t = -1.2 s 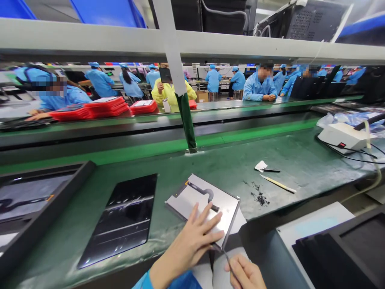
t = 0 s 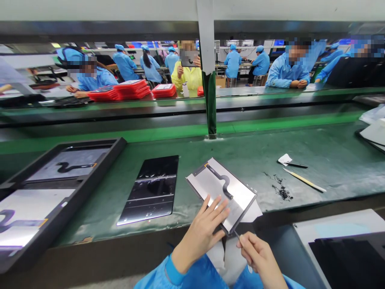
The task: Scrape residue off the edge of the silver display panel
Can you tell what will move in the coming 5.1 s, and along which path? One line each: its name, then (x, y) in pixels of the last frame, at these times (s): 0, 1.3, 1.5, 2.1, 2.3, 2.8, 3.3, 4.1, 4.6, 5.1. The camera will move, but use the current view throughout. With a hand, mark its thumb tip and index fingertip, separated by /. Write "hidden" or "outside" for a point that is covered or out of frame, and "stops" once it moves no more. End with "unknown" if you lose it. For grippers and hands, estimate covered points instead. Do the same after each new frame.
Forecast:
metal tweezers: (239, 238) (261, 212) (271, 215) (295, 209) (293, 217) (240, 250) (242, 249) (241, 242) (242, 241) (244, 238)
left hand: (219, 224)/(231, 210) (241, 212)/(242, 205) (263, 203)/(261, 202) (274, 176)/(275, 179) (264, 175)/(274, 167) (223, 228)/(235, 214) (227, 225)/(235, 215) stops
right hand: (240, 233)/(237, 249) (261, 214)/(256, 220) (267, 214)/(261, 217) (298, 213)/(289, 219) (295, 224)/(287, 221) (240, 252)/(236, 253) (242, 253)/(236, 250) (241, 241)/(242, 256) (244, 239)/(245, 255) (246, 236)/(249, 252)

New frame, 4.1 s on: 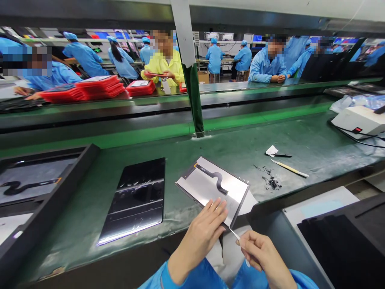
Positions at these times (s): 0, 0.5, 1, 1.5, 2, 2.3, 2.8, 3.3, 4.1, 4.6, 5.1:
metal tweezers: (238, 238) (239, 236) (240, 233) (252, 218) (263, 198) (270, 186) (277, 170) (283, 159) (259, 200) (240, 220) (246, 217)
left hand: (223, 224)/(229, 211) (222, 224)/(230, 211) (222, 224)/(230, 211) (222, 224)/(230, 211) (221, 224)/(230, 210) (221, 224)/(229, 211) (220, 224)/(229, 211) (221, 225)/(229, 211) (234, 215)/(234, 203) (233, 192)/(236, 198) (240, 210)/(241, 215)
right hand: (237, 237)/(240, 250) (240, 234)/(242, 249) (242, 231)/(246, 246) (253, 214)/(252, 227) (265, 195)/(260, 203) (271, 183)/(266, 189) (277, 166)/(274, 171) (282, 157)/(279, 161) (258, 197)/(260, 210) (240, 221)/(245, 232) (241, 218)/(242, 228)

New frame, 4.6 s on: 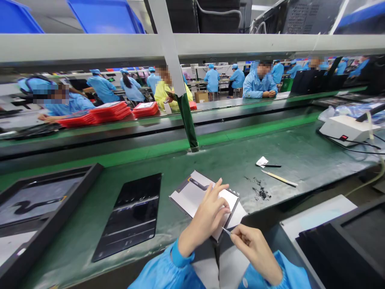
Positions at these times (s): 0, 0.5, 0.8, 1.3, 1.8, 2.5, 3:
metal tweezers: (230, 234) (236, 230) (233, 228) (233, 229) (231, 233) (241, 216) (254, 192)
left hand: (223, 205)/(226, 211) (230, 223)/(232, 228) (216, 218)/(220, 224) (219, 216)/(222, 222) (221, 214)/(227, 200) (218, 220)/(227, 210) (217, 221)/(226, 210)
right hand: (230, 234)/(235, 247) (231, 231)/(234, 243) (235, 226)/(230, 237) (233, 230)/(230, 237) (233, 232)/(228, 242) (241, 212)/(240, 224) (252, 190)/(253, 198)

